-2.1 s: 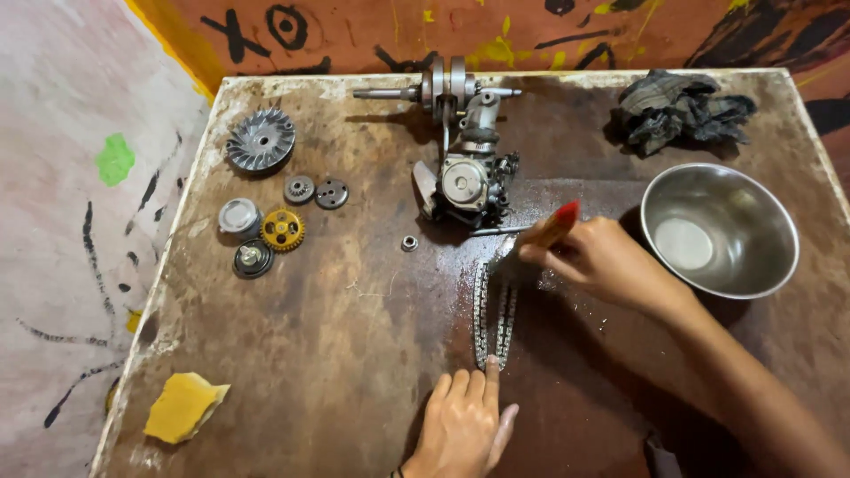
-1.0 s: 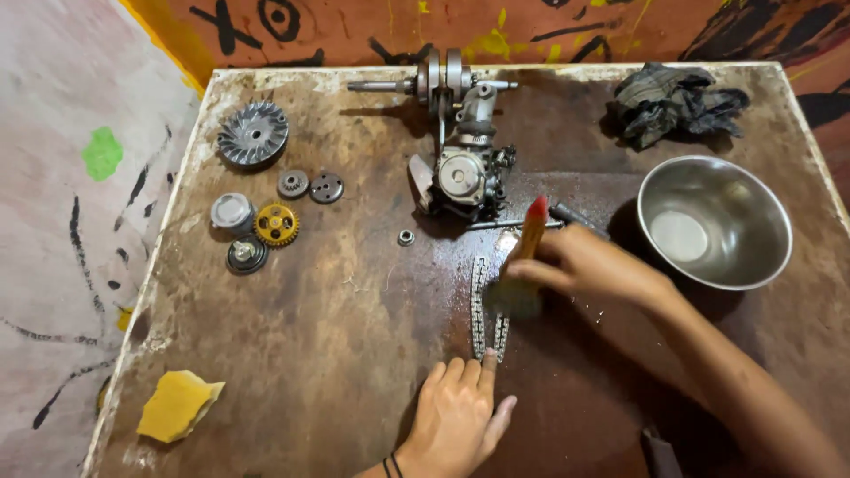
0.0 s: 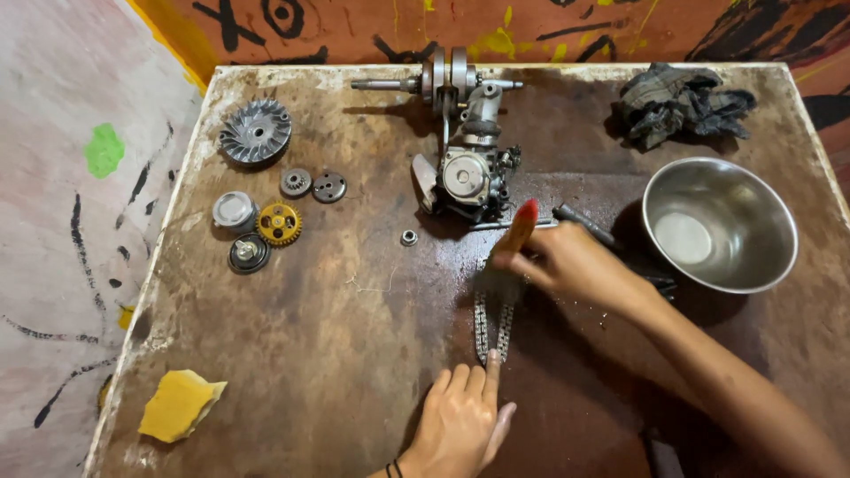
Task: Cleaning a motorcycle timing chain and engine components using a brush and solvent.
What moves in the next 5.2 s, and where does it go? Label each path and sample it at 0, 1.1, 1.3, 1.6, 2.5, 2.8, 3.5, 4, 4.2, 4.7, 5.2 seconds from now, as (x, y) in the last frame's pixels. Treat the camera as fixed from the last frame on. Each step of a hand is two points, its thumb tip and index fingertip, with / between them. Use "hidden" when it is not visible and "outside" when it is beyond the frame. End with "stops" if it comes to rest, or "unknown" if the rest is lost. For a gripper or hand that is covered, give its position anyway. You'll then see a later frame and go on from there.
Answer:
red-tipped wooden paintbrush: (511, 248) (502, 273) (507, 234) (510, 238) (503, 288) (516, 283) (535, 251) (504, 269) (498, 292) (505, 277) (509, 250)
metal timing chain: (494, 317) (498, 337) (492, 311) (492, 310) (489, 328) (488, 322) (493, 312) (494, 317) (500, 350) (495, 324) (494, 311)
right hand: (501, 277)/(497, 267) (495, 273)/(487, 263) (497, 260)/(496, 248) (499, 276)/(494, 265) (501, 309)/(490, 300) (516, 300)/(505, 288) (525, 281)/(515, 261) (494, 297)/(479, 283) (490, 299)/(477, 284) (499, 287)/(485, 271) (500, 275)/(496, 262)

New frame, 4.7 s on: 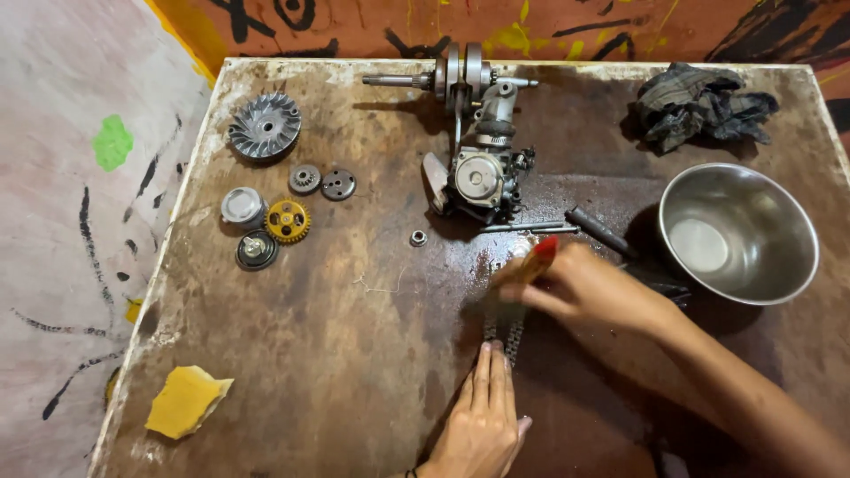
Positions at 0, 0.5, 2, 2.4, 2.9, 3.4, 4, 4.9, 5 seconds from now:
red-tipped wooden paintbrush: (518, 278) (522, 250) (504, 300) (517, 288) (520, 297) (521, 258) (513, 272) (508, 317) (505, 282)
metal timing chain: (503, 324) (503, 310) (501, 326) (506, 323) (508, 333) (509, 313) (509, 323) (503, 303) (507, 326)
left hand: (526, 427)/(498, 360) (526, 427)/(499, 361) (525, 426)/(496, 359) (525, 429)/(497, 360) (526, 429)/(499, 360) (526, 429)/(499, 360) (528, 433)/(524, 363) (522, 442)/(508, 401) (523, 445)/(507, 406)
right hand: (512, 288)/(497, 271) (513, 275)/(508, 262) (507, 314)/(488, 294) (514, 306)/(497, 295) (511, 306)/(496, 292) (514, 280)/(499, 263) (508, 299)/(493, 288) (505, 323)/(492, 313) (503, 310)/(489, 299)

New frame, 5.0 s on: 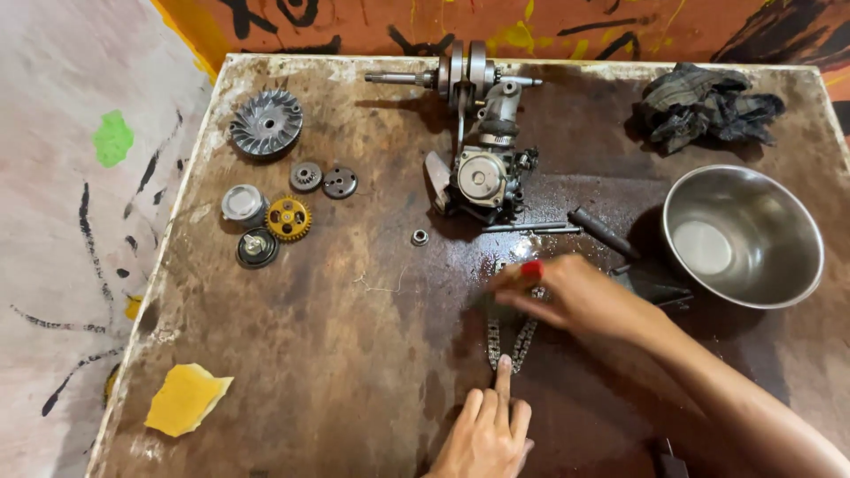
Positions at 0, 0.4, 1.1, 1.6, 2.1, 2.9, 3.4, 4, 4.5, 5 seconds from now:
red-tipped wooden paintbrush: (507, 285) (515, 273) (527, 238) (518, 308) (518, 279) (523, 259) (582, 282) (554, 264) (556, 282) (519, 267)
metal timing chain: (510, 328) (512, 324) (515, 314) (507, 309) (511, 328) (512, 319) (514, 316) (512, 316) (512, 326) (527, 317)
left hand: (525, 448)/(509, 409) (525, 445)/(505, 419) (526, 446)/(506, 420) (531, 442)/(506, 419) (529, 443)/(508, 419) (526, 445)/(507, 420) (530, 442)/(506, 417) (531, 441)/(507, 415) (509, 424)/(510, 397) (506, 371)/(518, 364)
right hand: (505, 315)/(491, 303) (506, 297)/(495, 280) (517, 261)/(507, 250) (508, 320)/(488, 308) (510, 304)/(495, 294) (515, 298)/(506, 284) (558, 297)/(548, 282) (546, 298)/(537, 282) (548, 291)/(538, 277) (513, 282)/(504, 267)

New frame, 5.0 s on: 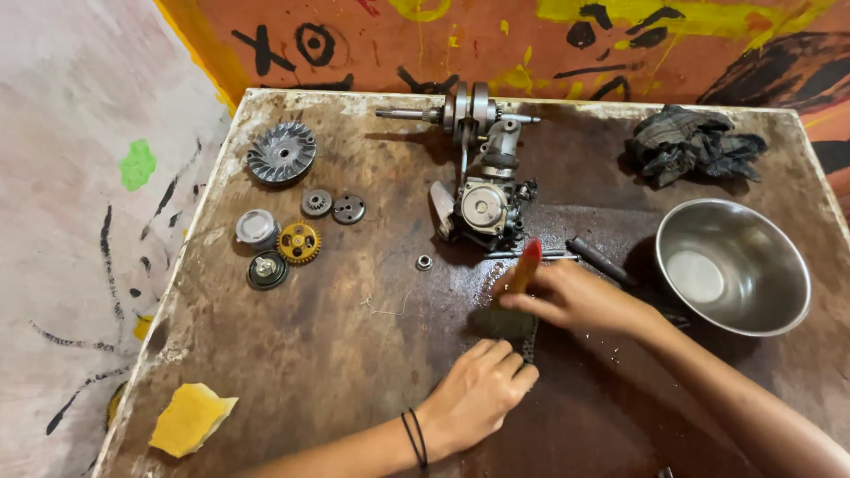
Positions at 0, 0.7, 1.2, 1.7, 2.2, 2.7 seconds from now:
red-tipped wooden paintbrush: (515, 288) (534, 275) (558, 268) (533, 302) (507, 250) (514, 308)
metal timing chain: (523, 337) (515, 325) (509, 314) (508, 307) (510, 320) (502, 306)
left hand: (504, 391)/(515, 384) (507, 381)/(510, 375) (508, 377)/(516, 365) (525, 420)/(513, 371) (553, 458)/(532, 371) (555, 452)/(536, 373)
right hand: (510, 302)/(500, 289) (529, 296)/(518, 285) (550, 285)/(543, 268) (532, 311)/(520, 300) (500, 273)/(492, 261) (507, 310)/(496, 301)

